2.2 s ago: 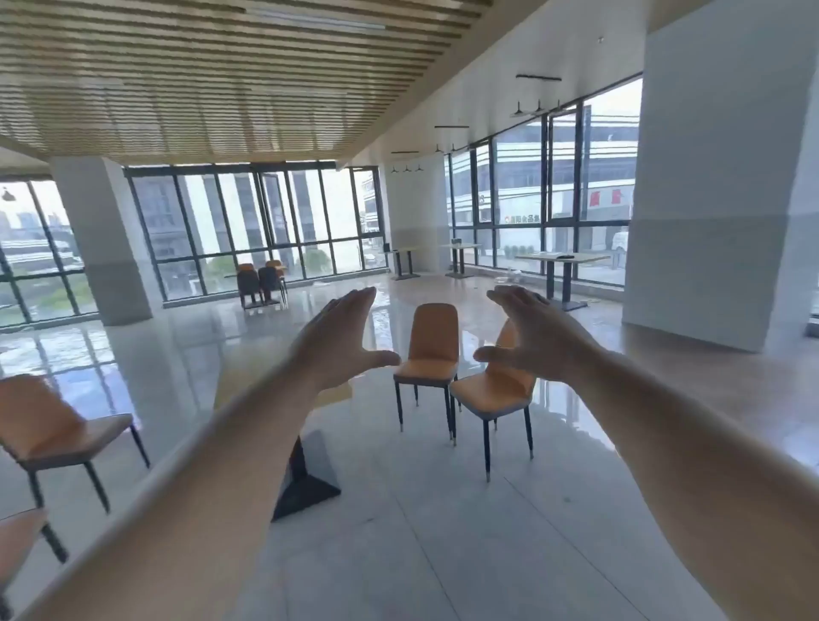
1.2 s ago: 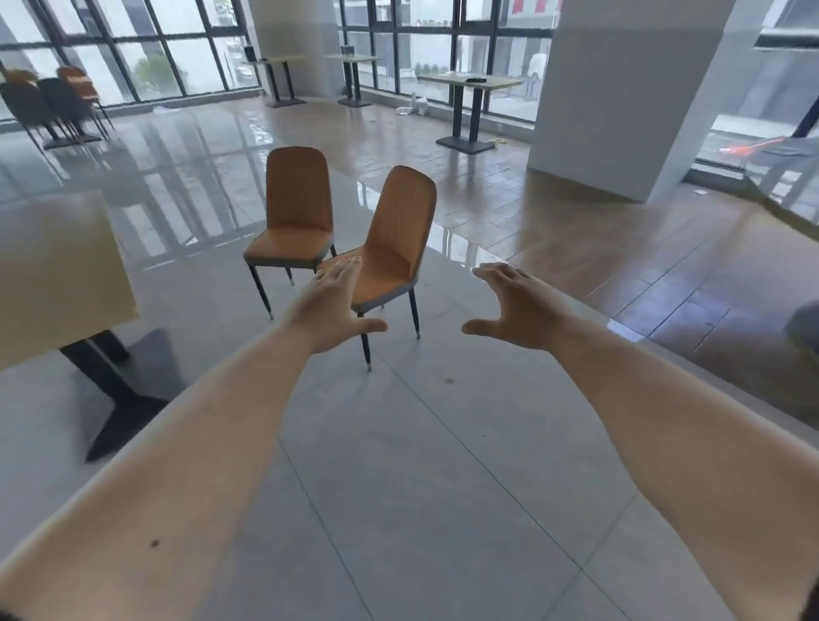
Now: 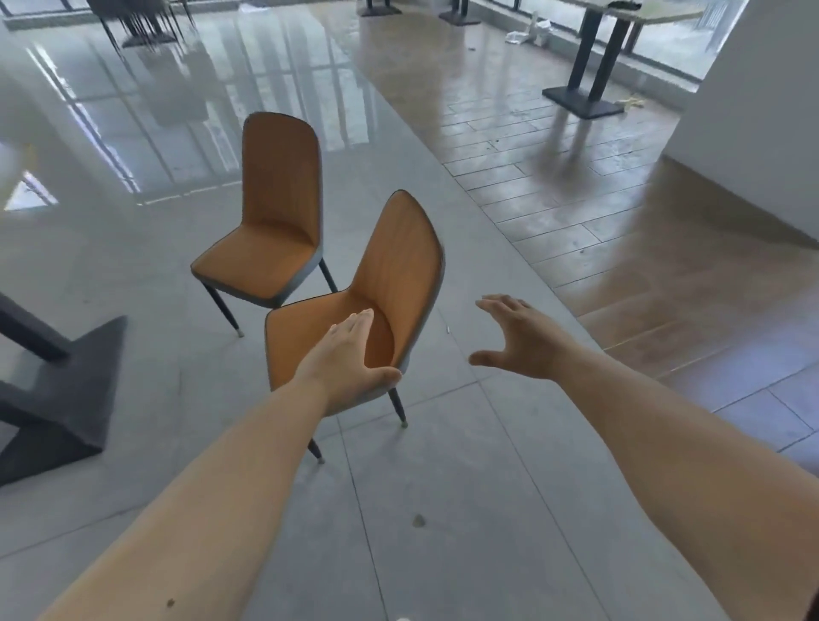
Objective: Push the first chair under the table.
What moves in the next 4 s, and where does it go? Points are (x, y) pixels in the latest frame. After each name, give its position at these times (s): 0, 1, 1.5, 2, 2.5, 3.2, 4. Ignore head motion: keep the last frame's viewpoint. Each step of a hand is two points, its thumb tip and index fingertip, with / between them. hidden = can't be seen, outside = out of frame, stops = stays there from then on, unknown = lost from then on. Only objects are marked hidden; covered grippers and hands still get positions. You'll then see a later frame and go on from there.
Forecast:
orange chair with grey back: (266, 230) (266, 230) (266, 230) (266, 230) (266, 230) (272, 220) (271, 179)
left hand: (407, 370)/(369, 306) (464, 224)/(411, 224) (440, 240)/(417, 246) (438, 214)/(408, 235) (374, 133)/(348, 141) (295, 120)/(276, 125) (303, 114)/(284, 114)
right hand: (468, 356)/(480, 296) (462, 202)/(430, 182) (424, 208)/(402, 207) (423, 197)/(398, 204) (353, 116)/(326, 120) (282, 118)/(261, 119) (284, 102)/(283, 105)

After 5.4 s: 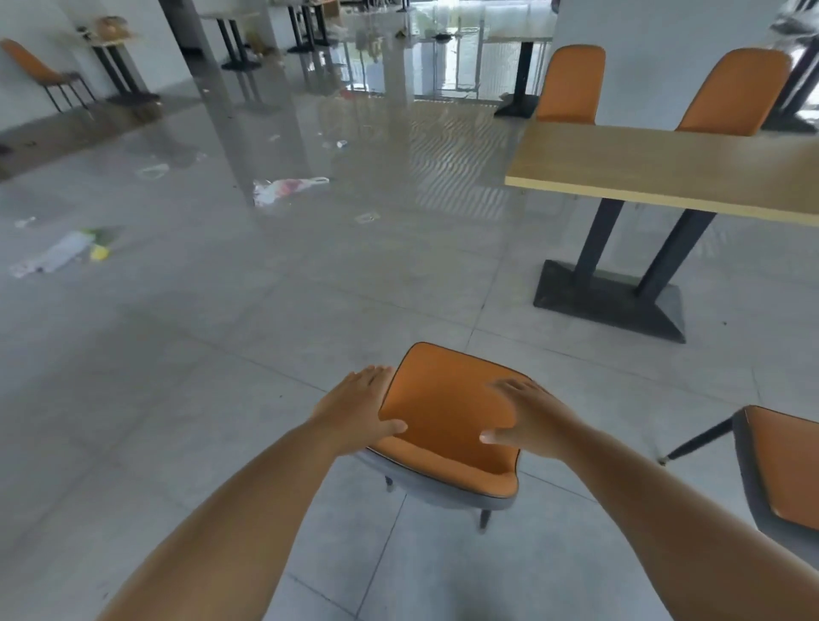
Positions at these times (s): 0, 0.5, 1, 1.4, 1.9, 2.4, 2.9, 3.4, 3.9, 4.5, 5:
orange chair with grey back: (445, 429) (445, 429) (443, 422) (456, 421) (521, 425) (544, 393) (545, 347) (556, 305) (556, 275) (558, 253) (559, 250)
left hand: (409, 418)/(391, 359) (344, 445)/(365, 385) (348, 453)/(356, 430) (380, 450)/(392, 424) (465, 442)/(476, 414) (523, 409)/(518, 382) (528, 345)/(523, 324) (547, 291)/(540, 274) (547, 255)/(543, 242) (549, 232)/(545, 221) (548, 231)/(546, 219)
right hand: (479, 433)/(483, 376) (397, 482)/(430, 430) (406, 497)/(433, 450) (448, 478)/(457, 467) (546, 484)/(559, 473) (587, 433)/(601, 422) (585, 357)/(595, 348) (596, 298)/(604, 292) (591, 259)/(598, 255) (590, 236)/(596, 231) (593, 236)/(597, 229)

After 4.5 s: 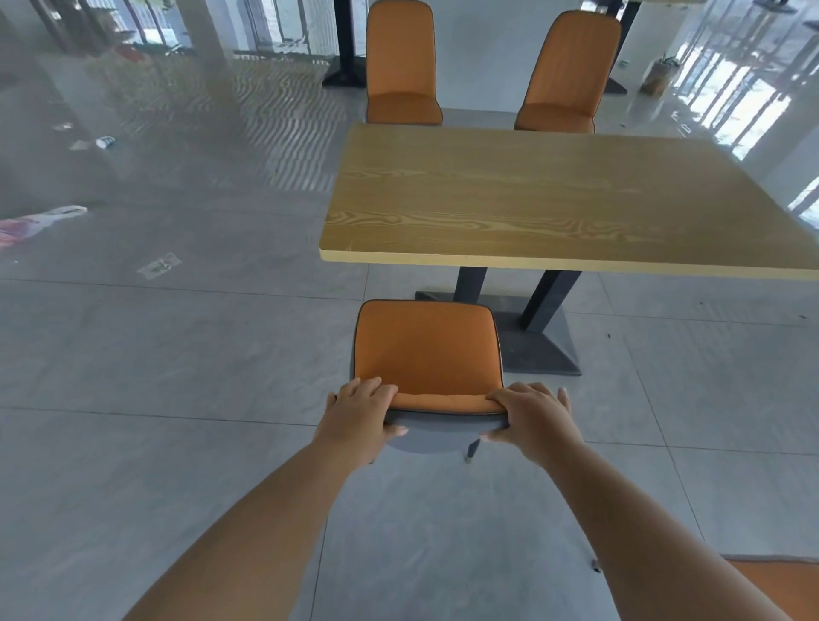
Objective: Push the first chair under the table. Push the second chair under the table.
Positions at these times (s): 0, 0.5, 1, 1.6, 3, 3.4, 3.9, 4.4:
orange chair with grey back: (429, 373) (430, 371) (428, 394) (424, 440) (429, 457) stops
left hand: (404, 424)/(393, 384) (403, 420)/(394, 378) (398, 459)/(390, 425) (389, 552)/(382, 494) (392, 610)/(376, 530) outside/(387, 489) (432, 616)/(396, 471) outside/(556, 491)
right hand: (479, 430)/(486, 402) (485, 424)/(486, 398) (494, 461)/(490, 439) (500, 553)/(496, 525) (502, 620)/(501, 559) outside/(508, 497) outside/(534, 494) outside/(737, 569)

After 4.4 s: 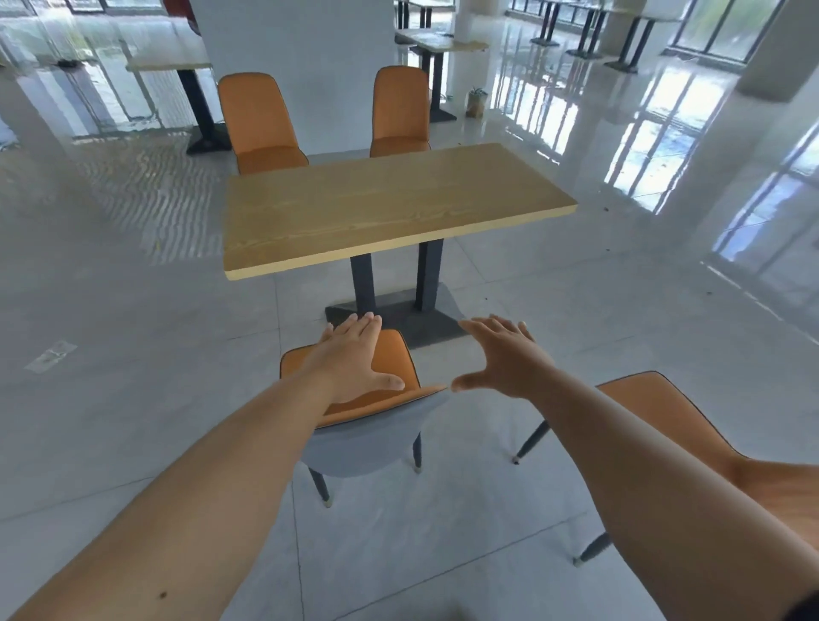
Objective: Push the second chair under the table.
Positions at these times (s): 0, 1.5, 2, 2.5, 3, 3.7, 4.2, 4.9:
orange chair with grey back: (697, 448) (697, 448) (697, 448) (711, 469) (704, 449) (659, 397) (610, 354) (579, 322)
left hand: (405, 377)/(378, 308) outside outside outside outside (803, 440)/(755, 417) (691, 377)/(657, 357) (629, 335)/(603, 320)
right hand: (450, 383)/(460, 313) outside outside outside outside outside/(801, 391) (735, 358)/(717, 345) (674, 321)/(660, 309)

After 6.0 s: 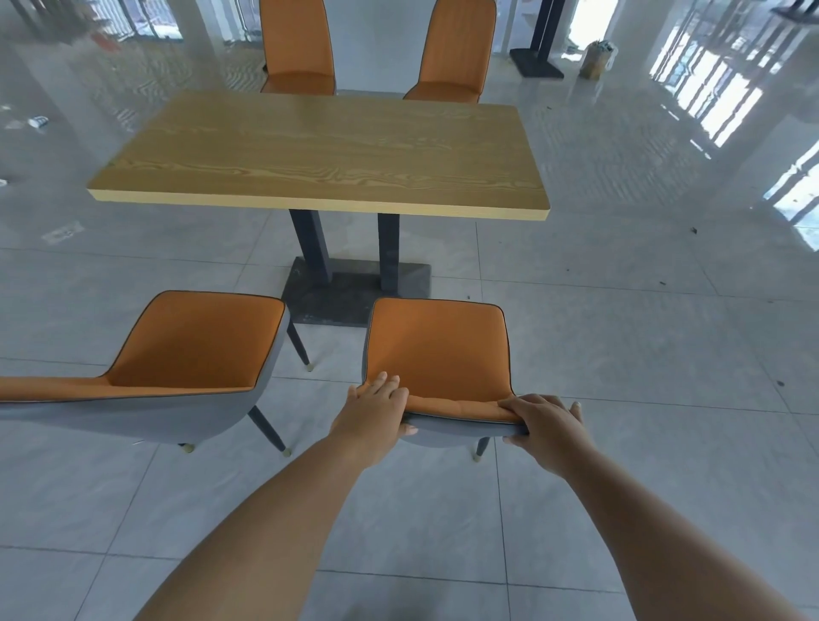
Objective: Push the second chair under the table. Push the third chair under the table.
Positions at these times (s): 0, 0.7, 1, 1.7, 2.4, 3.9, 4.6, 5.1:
left hand: (411, 422)/(402, 389) (415, 419)/(405, 386) (415, 421)/(406, 388) (428, 437)/(410, 377) (454, 421)/(428, 348) (740, 409)/(707, 301) outside outside
right hand: (502, 429)/(497, 400) (506, 424)/(498, 397) (507, 427)/(499, 400) (511, 442)/(514, 385) (503, 436)/(520, 361) (812, 447)/outside outside outside

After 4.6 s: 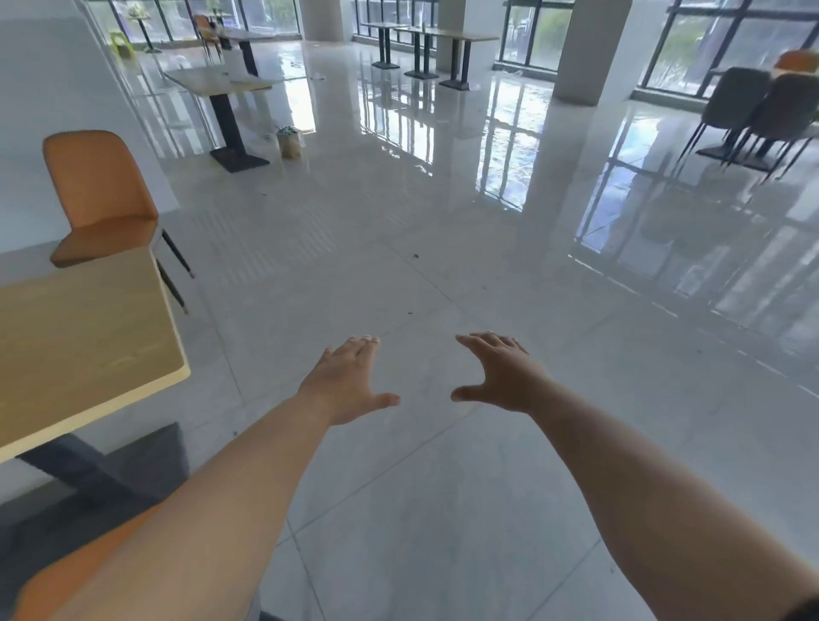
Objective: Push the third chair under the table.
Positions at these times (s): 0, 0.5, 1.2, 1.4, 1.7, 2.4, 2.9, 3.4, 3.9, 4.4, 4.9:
left hand: (400, 393)/(373, 331) (377, 261)/(354, 229) (329, 170)/(308, 154) (310, 151)/(290, 137) (283, 140)/(260, 130) (222, 112)/(200, 106) (194, 101)/(171, 96) (150, 104)/(127, 101) (111, 112)/(89, 113) (99, 113)/(81, 112) (82, 111)/(69, 110)
right hand: (450, 393)/(459, 330) (419, 260)/(421, 226) (354, 166)/(350, 146) (333, 148)/(329, 131) (304, 135)/(297, 120) (240, 109)/(230, 99) (213, 99)/(198, 90) (162, 99)/(144, 92) (113, 103)/(90, 98) (93, 107)/(67, 106) (70, 108)/(47, 108)

